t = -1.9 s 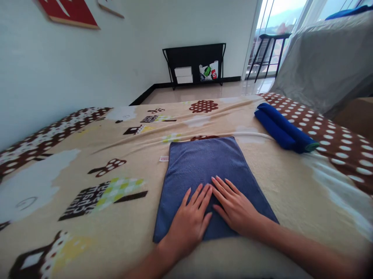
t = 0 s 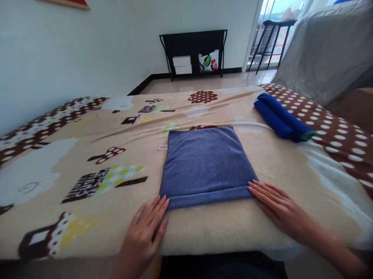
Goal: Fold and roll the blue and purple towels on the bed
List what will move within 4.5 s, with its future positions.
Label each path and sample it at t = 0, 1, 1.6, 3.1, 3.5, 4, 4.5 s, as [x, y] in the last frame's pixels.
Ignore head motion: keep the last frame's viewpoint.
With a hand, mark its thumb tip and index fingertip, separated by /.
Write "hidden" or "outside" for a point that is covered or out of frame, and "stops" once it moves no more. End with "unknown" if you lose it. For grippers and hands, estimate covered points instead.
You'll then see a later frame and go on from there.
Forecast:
left hand: [167, 220]/[173, 202] [159, 194]/[162, 193] [175, 198]/[179, 181] [190, 189]/[197, 176] [176, 200]/[179, 180] [176, 197]/[180, 177] [164, 188]/[171, 180]
right hand: [259, 205]/[247, 190] [256, 185]/[247, 180] [246, 189]/[240, 171] [219, 187]/[209, 175] [244, 187]/[238, 167] [248, 188]/[238, 168] [249, 173]/[241, 170]

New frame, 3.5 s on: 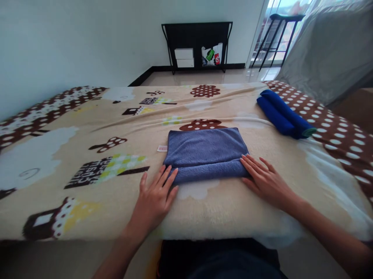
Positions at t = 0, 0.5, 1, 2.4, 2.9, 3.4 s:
small slate-blue towel: [206, 156] [207, 157] [206, 157] [203, 165] [204, 164] [203, 156]
left hand: [177, 189]/[180, 170] [177, 186]/[181, 168] [166, 177]/[172, 170] [163, 175]/[169, 173] [177, 185]/[181, 165] [194, 156]/[199, 146]
right hand: [244, 179]/[239, 160] [247, 180]/[239, 161] [249, 165]/[241, 163] [238, 165]/[233, 163] [239, 175]/[233, 156] [212, 156]/[204, 146]

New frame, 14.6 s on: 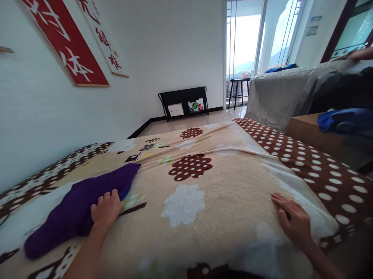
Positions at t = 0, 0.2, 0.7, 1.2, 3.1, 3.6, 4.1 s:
large purple towel: [85, 208] [85, 208] [85, 208] [85, 208] [83, 207] [83, 209] [94, 239]
left hand: [120, 198]/[118, 197] [125, 198]/[120, 197] [123, 198]/[121, 198] [118, 205]/[110, 213] [115, 216]/[106, 222] [111, 207]/[108, 209] [180, 212]/[174, 211]
right hand: [280, 209]/[273, 199] [279, 209]/[272, 199] [279, 211]/[272, 199] [279, 210]/[271, 199] [282, 188]/[281, 181] [283, 188]/[281, 181] [222, 212]/[208, 227]

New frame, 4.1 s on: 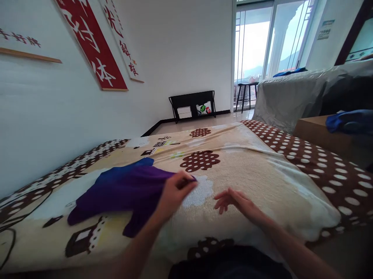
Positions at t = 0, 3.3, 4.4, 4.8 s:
large purple towel: [134, 195] [213, 164] [216, 181] [213, 182]
left hand: [195, 185]/[190, 185] [145, 188]/[146, 186] [130, 219]/[135, 222] [193, 173]/[192, 165]
right hand: [229, 190]/[216, 201] [295, 156]/[293, 154] [322, 197]/[308, 193] [228, 165]/[225, 160]

